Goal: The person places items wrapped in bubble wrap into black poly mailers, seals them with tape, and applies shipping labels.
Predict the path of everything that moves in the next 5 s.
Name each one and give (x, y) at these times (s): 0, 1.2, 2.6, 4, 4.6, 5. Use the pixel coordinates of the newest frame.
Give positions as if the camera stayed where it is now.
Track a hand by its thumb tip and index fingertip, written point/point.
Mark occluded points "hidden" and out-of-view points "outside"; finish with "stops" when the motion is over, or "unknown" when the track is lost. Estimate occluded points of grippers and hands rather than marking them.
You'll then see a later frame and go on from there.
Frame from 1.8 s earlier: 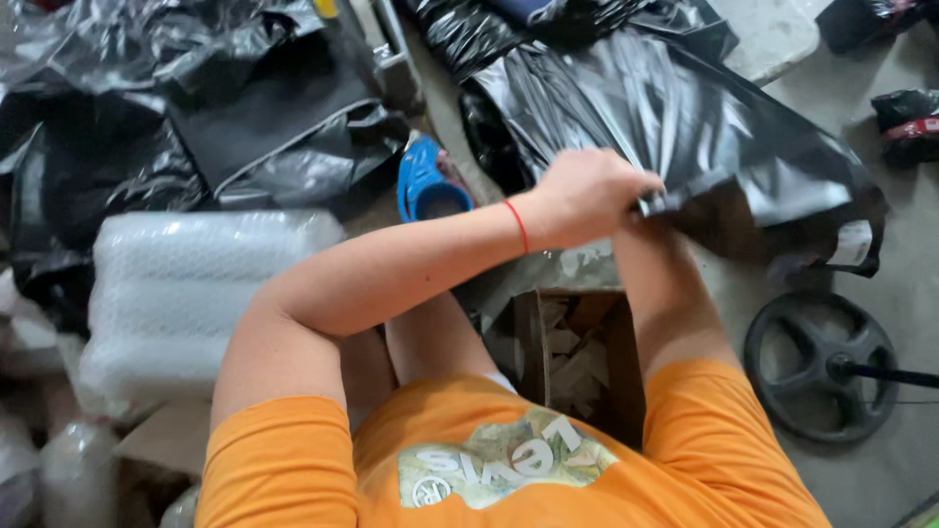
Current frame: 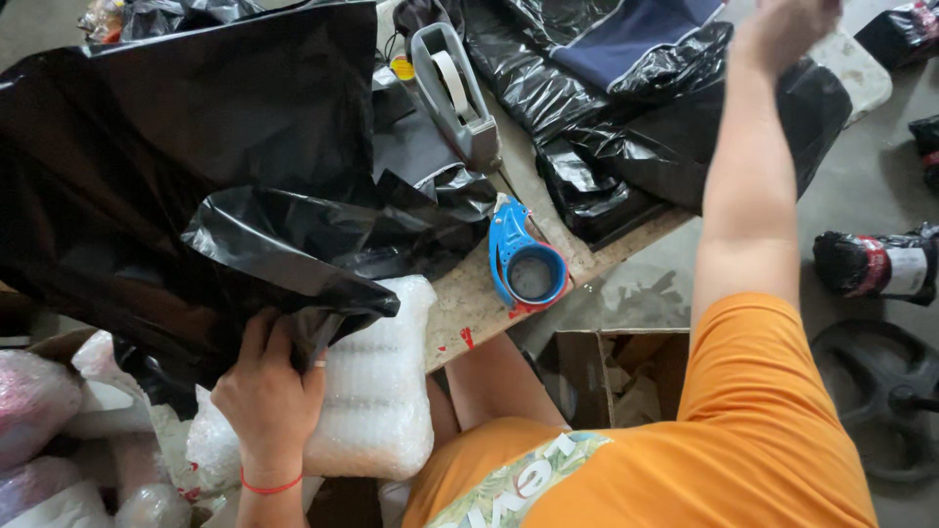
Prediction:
black poly mailer: (191, 169) (222, 250) (221, 344) (272, 288) (261, 264) (335, 315)
left hand: (321, 346)/(291, 323) (311, 322)/(294, 295) (297, 396)/(279, 380) (301, 379)/(272, 362) (274, 404)/(243, 388) (369, 468)/(344, 445)
right hand: (776, 2)/outside (534, 120)/(518, 97) (352, 300)/(303, 300) (425, 286)/(399, 263) (408, 244)/(394, 231) (483, 363)/(478, 349)

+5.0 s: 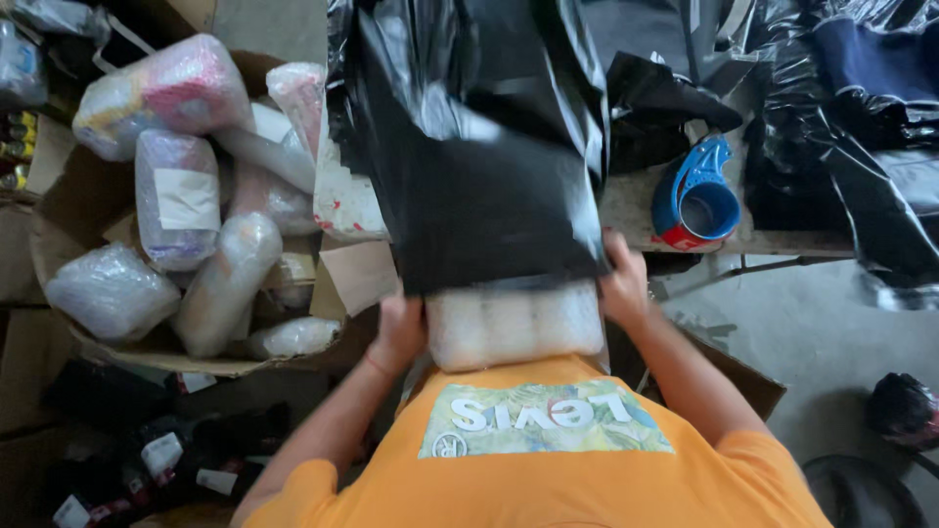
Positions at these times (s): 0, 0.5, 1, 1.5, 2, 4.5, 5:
black poly mailer: (481, 147) (455, 174) (484, 196) (502, 184) (467, 143) hidden (531, 110)
white bubble-wrapped bundle: (514, 320) (533, 308) (548, 285) hidden hidden hidden hidden
left hand: (424, 296)/(420, 262) (459, 340)/(446, 300) (469, 322)/(465, 291) (464, 355)/(479, 336) (505, 306)/(517, 293) unknown
right hand: (580, 265)/(586, 250) (584, 323)/(567, 293) (552, 272)/(527, 253) (546, 199)/(507, 180) (479, 187)/(488, 158) unknown

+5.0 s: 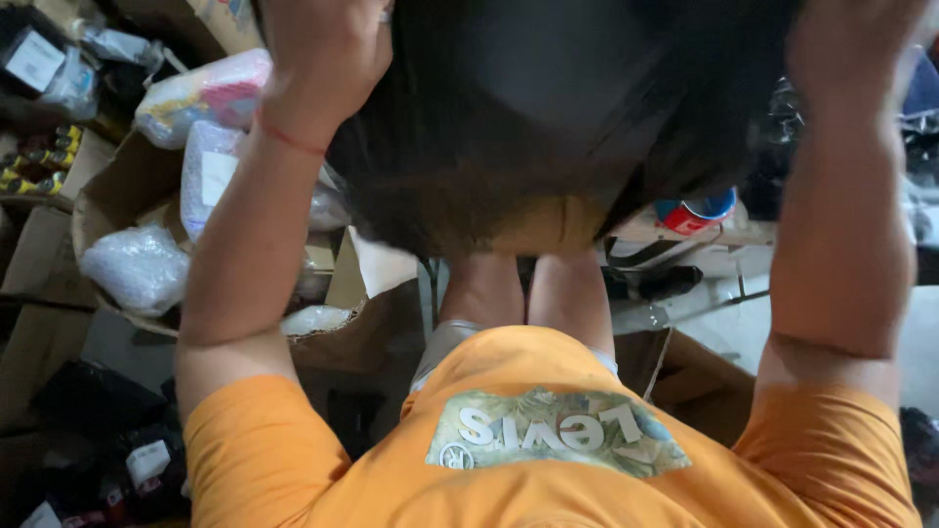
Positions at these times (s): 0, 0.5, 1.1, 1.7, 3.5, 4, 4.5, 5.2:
black poly mailer: (558, 117) (502, 84) (465, 112) (460, 129) (482, 124) (469, 156) (471, 118) (465, 123)
left hand: (364, 12)/(386, 3) (405, 103)/(389, 44) (402, 174)/(402, 170) (367, 125)/(348, 124) (475, 91)/(440, 43) (472, 92)/(442, 63) (389, 142)/(347, 83) (337, 115)/(331, 125)
right hand: outside (617, 103)/(629, 78) (569, 204)/(563, 189) (553, 158)/(541, 165) (767, 76)/(767, 77) (472, 142)/(484, 113) (781, 58)/(806, 58) (777, 88)/(770, 90)

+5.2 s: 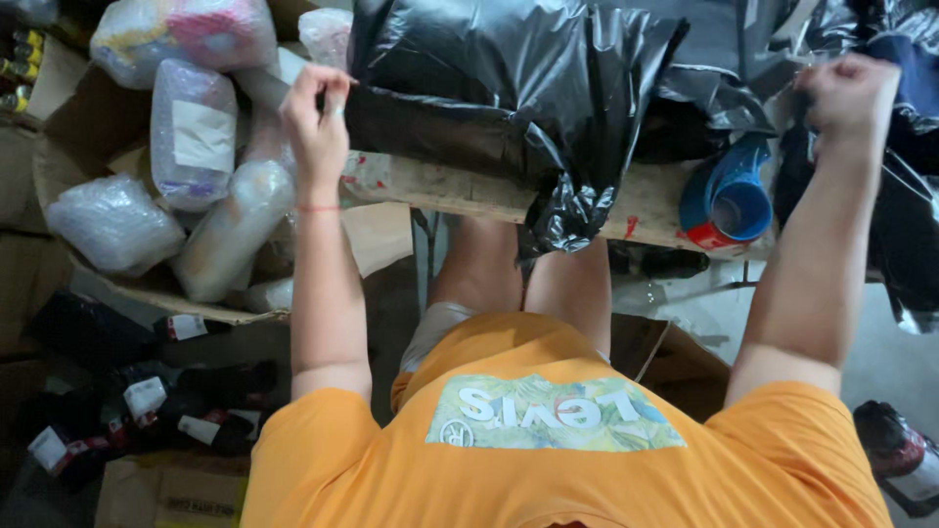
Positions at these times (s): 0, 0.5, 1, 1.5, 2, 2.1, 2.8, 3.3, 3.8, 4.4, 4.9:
black poly mailer: (491, 95) (494, 93) (499, 82) (484, 129) (508, 79) (499, 99) (489, 123) (507, 114) (508, 123) (507, 118) (528, 122)
left hand: (349, 76)/(342, 87) (385, 58)/(372, 60) (367, 56)/(351, 57) (458, 163)/(395, 107) (441, 91)/(424, 37) (420, 148)/(399, 79) (424, 230)/(420, 211) (427, 247)/(435, 220) (414, 216)/(418, 193) (452, 193)/(489, 143) (457, 165)/(493, 131)
right hand: (827, 77)/(819, 78) (581, 45)/(581, 42) (543, 15)/(572, 3) (553, 153)/(557, 93) (548, 124)/(598, 38) (565, 165)/(598, 81) (527, 177)/(514, 137) (487, 216)/(473, 170) (486, 233)/(468, 210) (513, 250)/(492, 224) (705, 323)/(706, 322)

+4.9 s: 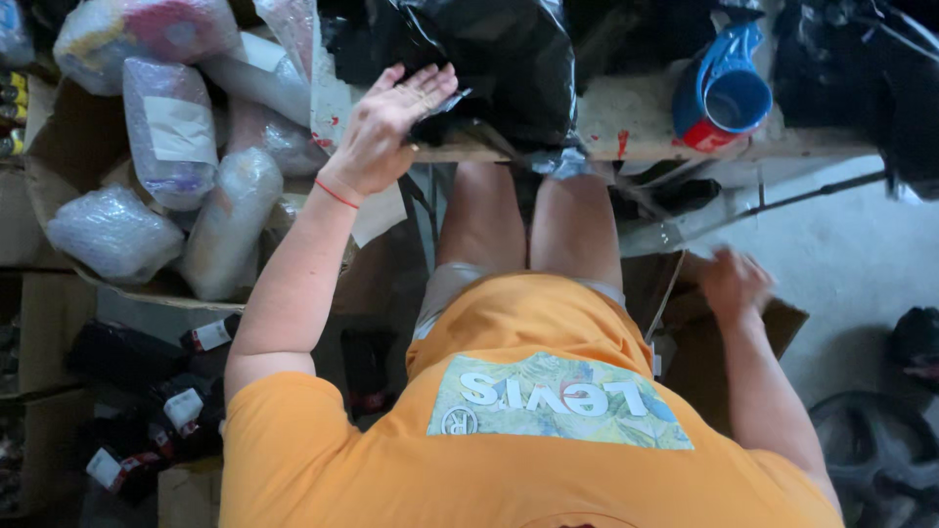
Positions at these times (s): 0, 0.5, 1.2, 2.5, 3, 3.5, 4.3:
black poly mailer: (491, 66) (495, 49) (469, 82) (422, 74) (418, 77) (468, 65) (460, 38)
blue tape dispenser with red tape: (725, 91) (725, 91) (725, 91) (725, 91) (725, 91) (725, 91) (700, 101)
left hand: (422, 124)/(454, 82) (425, 107)/(443, 73) (405, 203)/(438, 174) (329, 26)/(321, 32) outside outside (449, 45)/(435, 30)
right hand: (716, 261)/(717, 259) (661, 227)/(672, 222) (624, 155)/(618, 159) (509, 131)/(518, 96) (501, 160)/(507, 152) (463, 184)/(482, 175) (672, 120)/(709, 71)

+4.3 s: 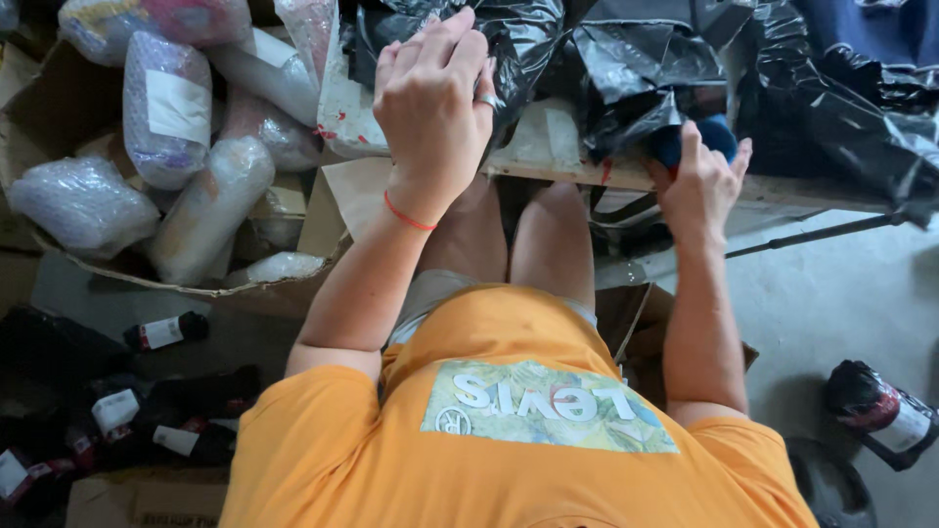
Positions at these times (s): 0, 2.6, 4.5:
black poly mailer: (499, 59) (392, 50) (486, 99)
blue tape dispenser with red tape: (697, 142) (559, 148) hidden
left hand: (487, 64)/(478, 48) outside (499, 148)/(460, 60)
right hand: (664, 159)/(700, 121) (594, 163)/(595, 152) unknown

